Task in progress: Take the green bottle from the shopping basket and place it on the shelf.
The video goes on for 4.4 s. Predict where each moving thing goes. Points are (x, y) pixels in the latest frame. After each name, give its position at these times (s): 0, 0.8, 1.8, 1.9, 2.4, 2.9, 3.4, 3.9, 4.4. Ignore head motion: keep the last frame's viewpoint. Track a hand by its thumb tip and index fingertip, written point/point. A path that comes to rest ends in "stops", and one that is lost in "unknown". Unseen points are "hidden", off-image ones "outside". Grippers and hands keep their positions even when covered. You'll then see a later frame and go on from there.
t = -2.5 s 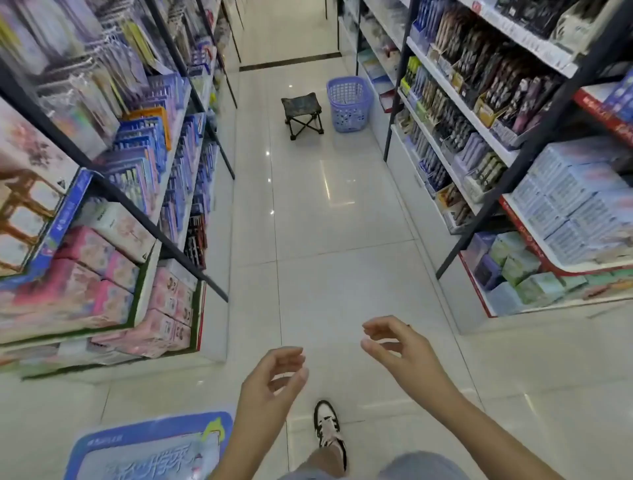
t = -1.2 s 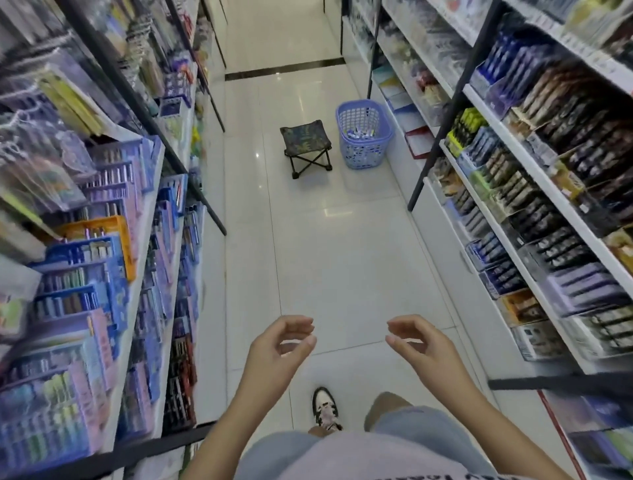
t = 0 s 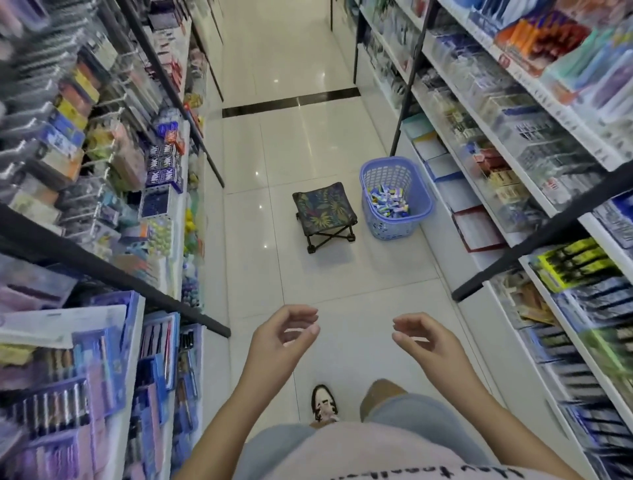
left hand: (315, 327)/(317, 314) (285, 164)/(285, 158) (384, 75)/(387, 71) (392, 76)/(396, 72) (399, 133)/(402, 134) (394, 192)/(401, 194) (383, 209)/(397, 208) (394, 216)/(404, 223) (392, 229)/(402, 235)
right hand: (394, 335)/(393, 327) (329, 144)/(330, 137) (402, 109)/(405, 108) (411, 111)/(415, 111) (409, 160)/(413, 166) (401, 206)/(410, 209) (392, 215)/(396, 221) (386, 224)/(392, 229) (382, 226)/(391, 228)

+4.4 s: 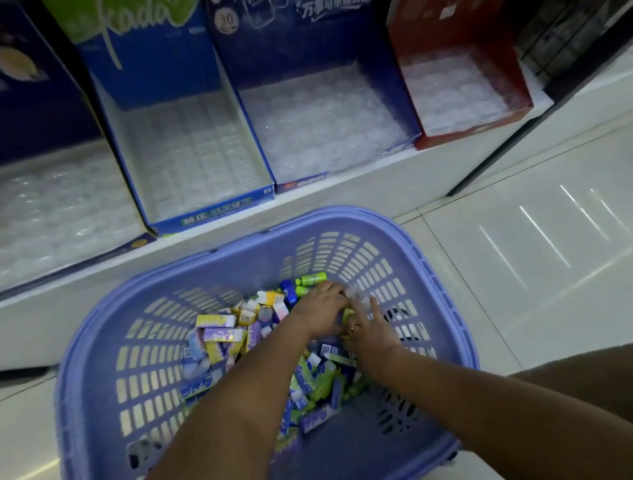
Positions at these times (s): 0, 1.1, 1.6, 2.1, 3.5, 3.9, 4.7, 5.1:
left hand: (347, 326)/(352, 297) (331, 368)/(324, 342) (337, 339)/(326, 328) (355, 351)/(334, 337) (353, 324)/(344, 339) (325, 323)/(325, 294) (292, 326)/(282, 315) (288, 326)/(278, 306)
right hand: (354, 360)/(341, 327) (372, 360)/(359, 339) (362, 326)/(353, 310) (366, 353)/(364, 343) (330, 407)/(329, 394) (306, 444)/(293, 387) (316, 307)/(312, 281) (312, 310)/(305, 283)

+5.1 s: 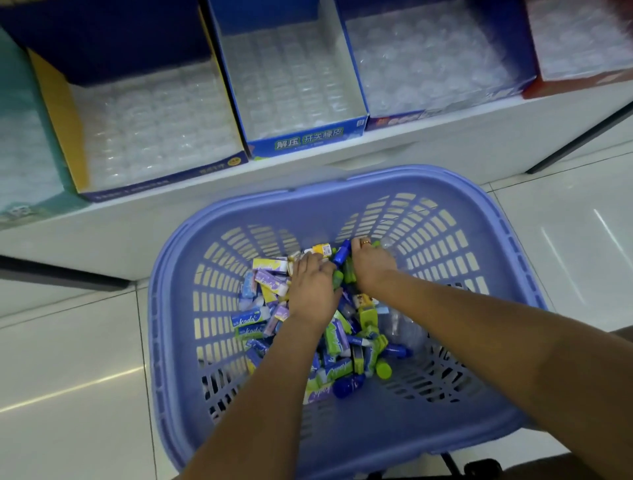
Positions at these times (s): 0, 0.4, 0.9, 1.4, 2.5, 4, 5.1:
green bottle: hidden hidden (417, 254) (397, 213) (359, 32) outside outside
green bottle: hidden hidden (369, 228) (316, 207) (312, 68) (321, 56) outside
left hand: (341, 279)/(332, 260) (327, 297)/(330, 273) (377, 246)/(388, 232) (344, 192)/(342, 236) (356, 75)/(356, 72) (300, 71)/(344, 68) (416, 138)/(420, 70)
right hand: (364, 270)/(359, 243) (364, 264)/(358, 262) (359, 236)/(345, 230) (365, 179)/(331, 141) (368, 10)/(352, 0) (347, 0)/outside outside

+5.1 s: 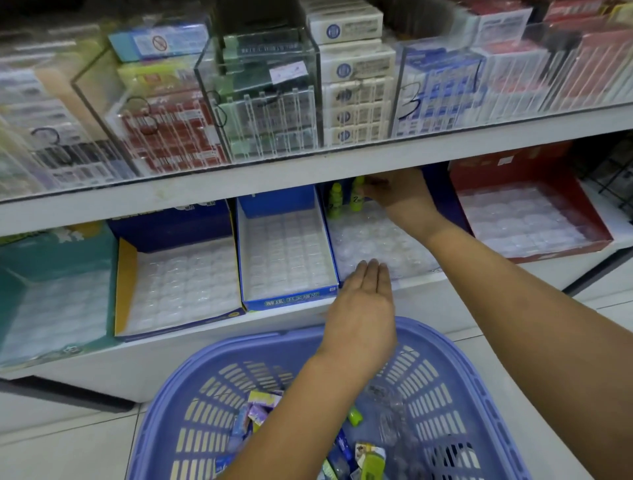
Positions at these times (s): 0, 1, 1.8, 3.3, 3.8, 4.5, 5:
green bottle: (354, 416) (354, 416) (354, 419) (347, 272) (343, 200) (339, 210) (339, 211)
green bottle: hidden hidden hidden (326, 310) (301, 283) (306, 267) (318, 253)
left hand: (382, 299)/(381, 250) (328, 435)/(333, 419) (321, 423)/(319, 406) (342, 272)/(366, 297) (293, 254)/(324, 262) (301, 264)/(315, 251) (335, 262)/(313, 238)
right hand: (364, 187)/(373, 189) (337, 387)/(346, 388) (343, 419)/(351, 413) (353, 250)/(344, 249) (348, 199)/(346, 190) (338, 220)/(345, 197) (321, 242)/(322, 232)

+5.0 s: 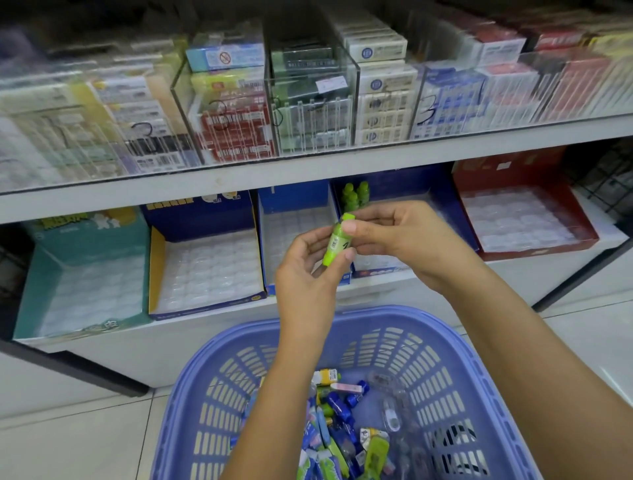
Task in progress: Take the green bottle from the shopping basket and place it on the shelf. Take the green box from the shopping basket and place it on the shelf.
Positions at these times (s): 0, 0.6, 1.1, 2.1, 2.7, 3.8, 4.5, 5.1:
green bottle: (338, 240) (367, 203) (367, 208) stops
green box: (376, 456) (376, 456) (376, 456) hidden (367, 384) (242, 257) (72, 241) (73, 260)
green box: hidden hidden hidden hidden (381, 453) (184, 290) (16, 327) (22, 329)
left hand: (354, 248)/(336, 226) (386, 297)/(384, 247) (391, 292)/(389, 255) (372, 476)/(366, 468) (381, 463)/(365, 437) (170, 289)/(208, 296) (13, 325)/(48, 322) (24, 323)/(46, 319)
right hand: (343, 229)/(342, 221) (368, 199)/(373, 191) (364, 210)/(371, 195) outside (377, 373)/(373, 378) (240, 249)/(216, 253) (65, 241)/(67, 226) (65, 250)/(63, 239)

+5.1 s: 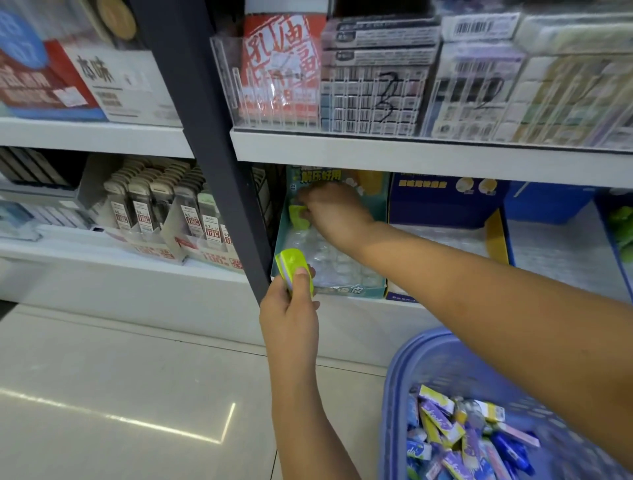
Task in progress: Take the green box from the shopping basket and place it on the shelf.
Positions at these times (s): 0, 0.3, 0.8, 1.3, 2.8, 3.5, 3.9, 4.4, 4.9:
green box: (295, 271) (285, 268) (304, 221) (300, 224) stops
green box: hidden hidden hidden hidden hidden (520, 464) (490, 443) (483, 386) (416, 301)
green box: hidden hidden hidden hidden hidden hidden hidden (545, 423) (476, 324)
left hand: (296, 266)/(317, 268) (286, 266)/(305, 260) (304, 254)/(293, 237) (337, 275)/(324, 259) outside outside/(520, 475) (498, 431)/(491, 446) (499, 387)/(510, 392) (456, 310)/(443, 299)
right hand: (307, 206)/(302, 195) (311, 219)/(303, 197) (309, 212)/(308, 197) (309, 219)/(304, 209) outside (529, 470)/(525, 470) outside (546, 427)/(535, 426) (475, 335)/(460, 290)

